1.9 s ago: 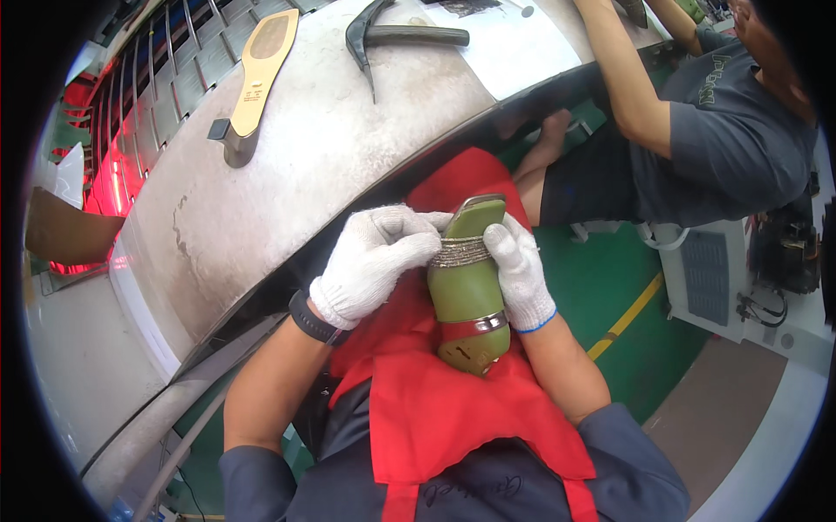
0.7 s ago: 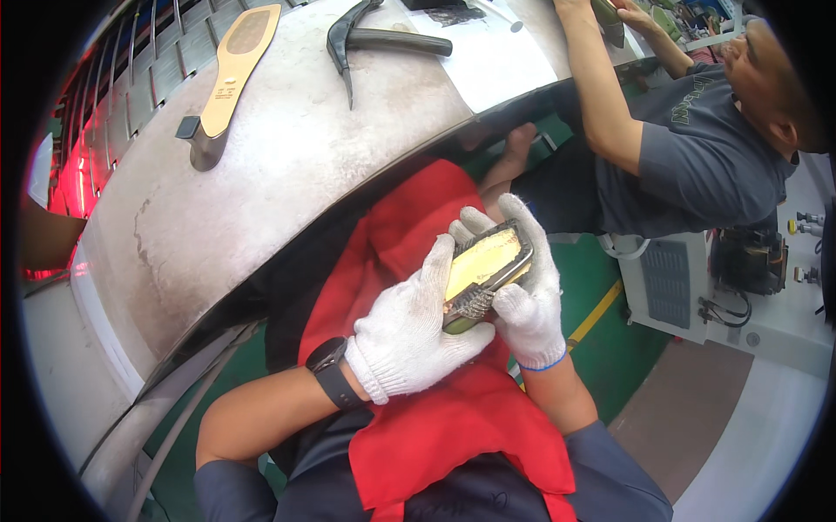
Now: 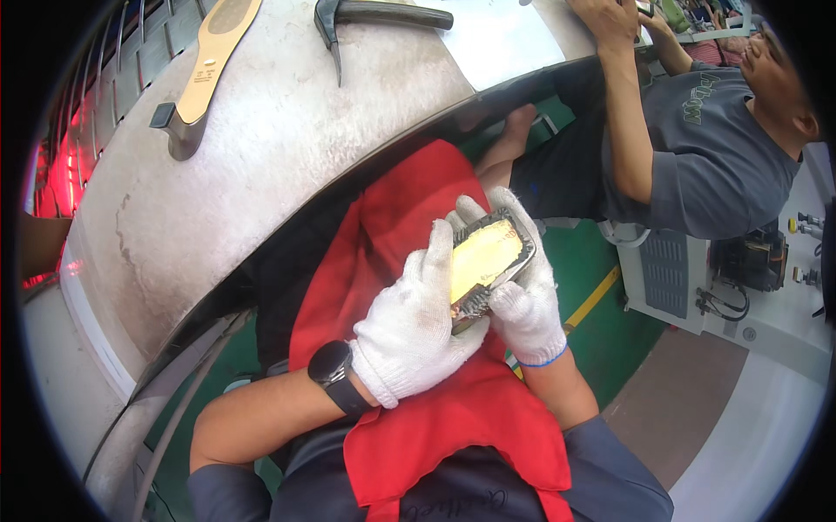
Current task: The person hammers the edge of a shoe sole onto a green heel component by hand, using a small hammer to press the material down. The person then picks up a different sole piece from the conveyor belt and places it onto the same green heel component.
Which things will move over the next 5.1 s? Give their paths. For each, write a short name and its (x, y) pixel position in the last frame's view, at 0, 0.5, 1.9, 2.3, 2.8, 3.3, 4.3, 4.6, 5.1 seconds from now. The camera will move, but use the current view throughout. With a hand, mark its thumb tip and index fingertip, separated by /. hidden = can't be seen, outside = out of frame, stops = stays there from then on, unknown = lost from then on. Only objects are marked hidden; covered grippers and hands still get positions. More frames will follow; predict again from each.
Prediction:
shoe upper with rhinestone strap on green last: (470, 281) (459, 290) (59, 263) (53, 244) (55, 236) (50, 271) (76, 273) (78, 273) (70, 272)
tan sole with metallic heel: (206, 68) (206, 68) (206, 68) (206, 68) (214, 71) (363, 221) (139, 372) stops
left hand: (477, 312)/(439, 217) (470, 312)/(456, 225) unknown
right hand: (500, 287)/(496, 189) (495, 284)/(494, 201) (55, 214)/(64, 180) (141, 85)/(156, 113) (205, 131)/(213, 97) (390, 278)/(390, 217) (188, 373)/(176, 341) (193, 373)/(172, 340) (194, 364)/(186, 342)

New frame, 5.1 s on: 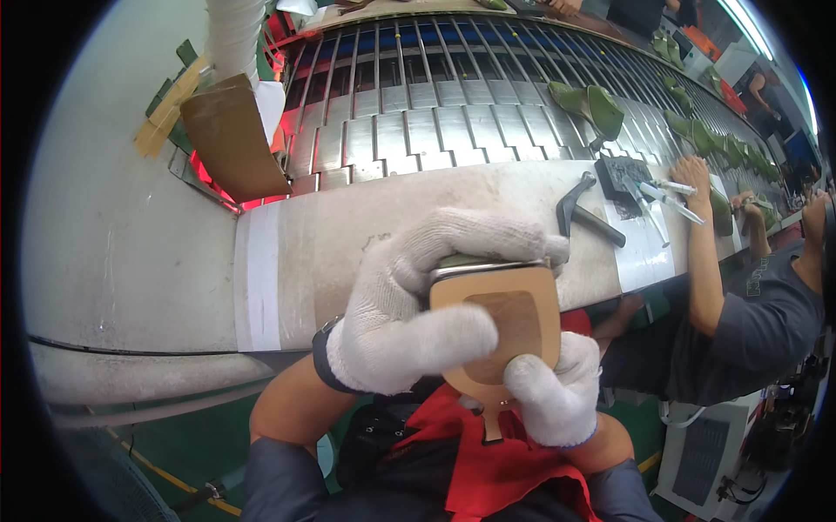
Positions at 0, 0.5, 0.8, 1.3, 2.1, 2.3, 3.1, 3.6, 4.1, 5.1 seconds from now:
shoe upper with rhinestone strap on green last: (486, 268) (465, 309) (491, 261) (498, 278) (470, 318) (440, 298) (416, 308) (438, 242) (437, 241) (347, 252)
tan sole with metallic heel: (496, 342) (521, 330) (550, 280) (558, 274) (472, 377) (412, 353) (381, 361) (437, 303) (440, 301) (367, 303)
left hand: (499, 313)/(521, 231) (468, 215)/(533, 208) (483, 146)/(534, 147) (521, 211)/(533, 138) (467, 320)/(423, 283) (389, 270)/(362, 258) (369, 309)/(326, 282) (418, 310)/(420, 266) (418, 296)/(420, 271) (315, 216)/(385, 230)
right hand: (505, 359)/(473, 349) (533, 329)/(495, 318) (565, 262)/(520, 263) (571, 261)/(535, 253) (442, 396)/(457, 392) (426, 400)/(442, 380) (415, 366)/(440, 359) (482, 289)/(479, 274) (475, 290)/(476, 272) (386, 316)/(345, 267)

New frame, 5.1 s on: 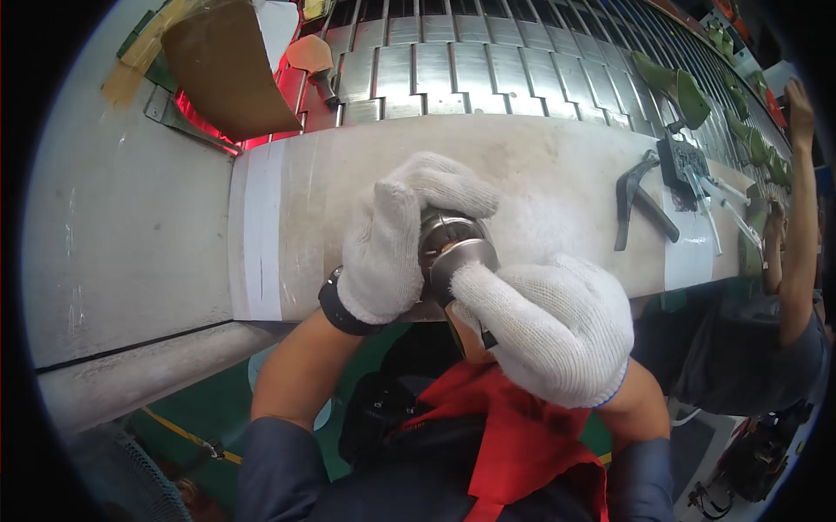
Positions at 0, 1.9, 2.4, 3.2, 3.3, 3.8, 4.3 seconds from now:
shoe upper with rhinestone strap on green last: (448, 235) (472, 283) (475, 289) (479, 292) (478, 291) (476, 297) (471, 246)
tan sole with metallic heel: (461, 294) (510, 276) (510, 287) (513, 294) (511, 294) (514, 278) (469, 279)
left hand: (410, 185)/(484, 201) (509, 153)/(532, 159) (508, 146)/(532, 162) (521, 159)/(535, 161) (530, 174)/(539, 166) (536, 176)/(542, 161) (428, 270)/(395, 208)
right hand: (489, 314)/(460, 267) (514, 259)/(528, 237) (499, 262)/(512, 219) (496, 232)/(510, 210) (500, 236)/(511, 206) (489, 289)/(514, 230) (494, 297)/(502, 216)

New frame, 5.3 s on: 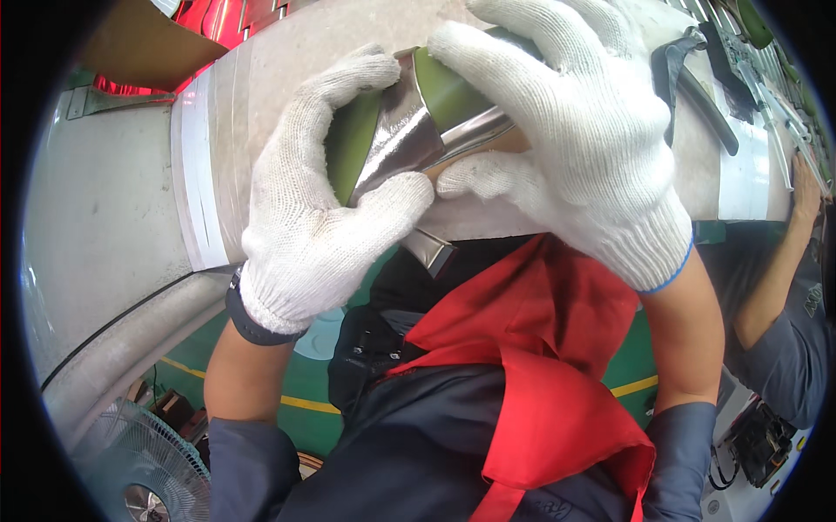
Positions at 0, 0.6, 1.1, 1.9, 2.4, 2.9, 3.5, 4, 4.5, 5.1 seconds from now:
shoe upper with rhinestone strap on green last: (438, 104) (447, 96) (452, 87) (459, 91) (463, 69) (481, 86) (481, 99) (438, 88) (431, 101) (439, 92)
tan sole with metallic heel: (464, 154) (467, 158) (486, 126) (489, 134) (492, 121) (510, 112) (504, 116) (466, 121) (429, 156) (430, 149)
small black hammer: (681, 81) (681, 81) (681, 81) (693, 170) (668, 134) (678, 54) (677, 96) (523, 218) (399, 285) (435, 270)
left hand: (414, 179)/(379, 65) (411, 163)/(386, 61) (417, 159)/(397, 56) (484, 58)/(497, 13) (497, 61)/(504, 38) (489, 143)/(502, 10) (490, 119)/(496, 17) (422, 110)/(461, 18) (400, 51)/(432, 30) (408, 58)/(432, 41)
right hand: (463, 118)/(451, 26) (505, 136)/outside (472, 114)/outside (635, 136)/(641, 75) (611, 156)/(596, 83) (606, 64)/(586, 23) (591, 105)/(566, 44) (479, 195)/(472, 136) (361, 252)/(351, 187) (404, 250)/(395, 192)

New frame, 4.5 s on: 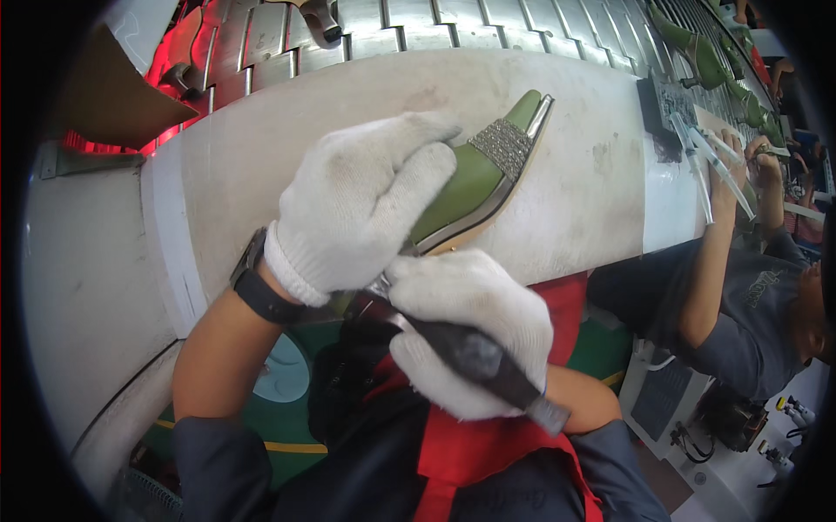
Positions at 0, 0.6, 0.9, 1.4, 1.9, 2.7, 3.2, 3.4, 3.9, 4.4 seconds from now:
shoe upper with rhinestone strap on green last: (451, 196) (458, 188) (458, 194) (471, 184) (378, 109) (458, 382) (374, 304) (362, 292) (363, 279) (357, 265)
tan sole with metallic heel: (451, 243) (452, 238) (452, 239) (505, 169) (453, 124) (544, 408) (434, 302) (414, 283) (415, 279) (410, 263)
small black hammer: (470, 352) (486, 338) (475, 362) (627, 242) (601, 165) outside (553, 423) (531, 409) (557, 430) (527, 411)
left hand: (431, 152)/(447, 125) (435, 158)/(447, 137) (436, 156)/(451, 130) (495, 212)/(482, 125) (484, 188)/outside (546, 368)/(659, 347) (442, 345)/(419, 349) (431, 341)/(400, 322) (441, 334)/(404, 336) (432, 320)/(410, 337)
right hand: (409, 327)/(416, 282) (434, 319)/(438, 279) (418, 322)/(411, 295) (566, 212)/(560, 165) (565, 121)/(545, 113) outside/(679, 443) (505, 407)/(497, 373) (495, 396)/(487, 363) (512, 445)/(529, 389) (476, 418)/(480, 378)

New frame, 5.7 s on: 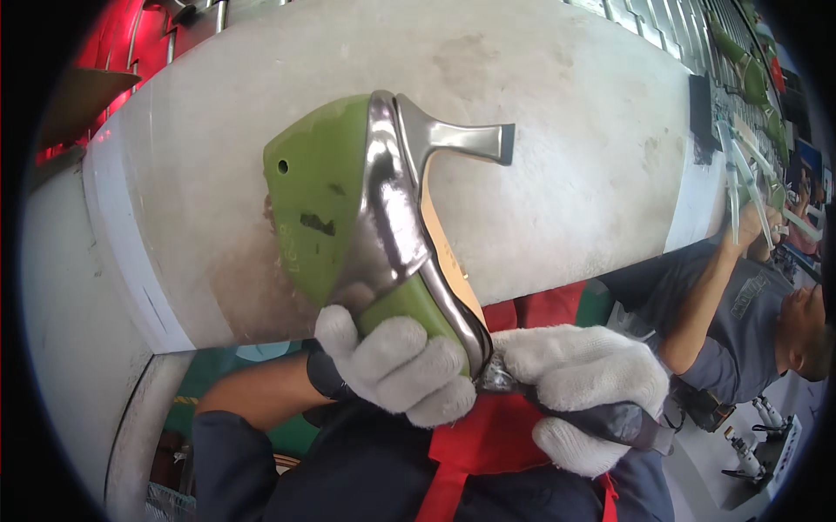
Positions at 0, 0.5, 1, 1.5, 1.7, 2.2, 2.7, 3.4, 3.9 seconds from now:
shoe upper with rhinestone strap on green last: (379, 248) (383, 248) (404, 260) (395, 257) (391, 257) (411, 257) (397, 261) (724, 6) outside
tan sole with metallic heel: (448, 261) (450, 251) (453, 249) (458, 267) (457, 267) (482, 289) (482, 320) (644, 94) outside
small black hammer: (588, 418) (615, 296) (660, 266) (599, 184) (598, 190) (600, 242) (615, 368) (634, 241) (630, 161)
left hand: (474, 334)/(457, 347) (463, 327)/(444, 362) (409, 284)/(399, 198) (400, 250)/(394, 155) (402, 249)/(387, 149) (410, 279)/(497, 179) (413, 291)/(486, 248) (582, 112)/(537, 50) (379, 9)/outside
right hand: (526, 423)/(532, 383) (558, 322)/(550, 251) (730, 196)/(603, 138) (598, 133)/(516, 98) (591, 207)/(522, 124) (577, 150)/(536, 145) (634, 325)/(579, 287) (712, 128)/(732, 52) outside

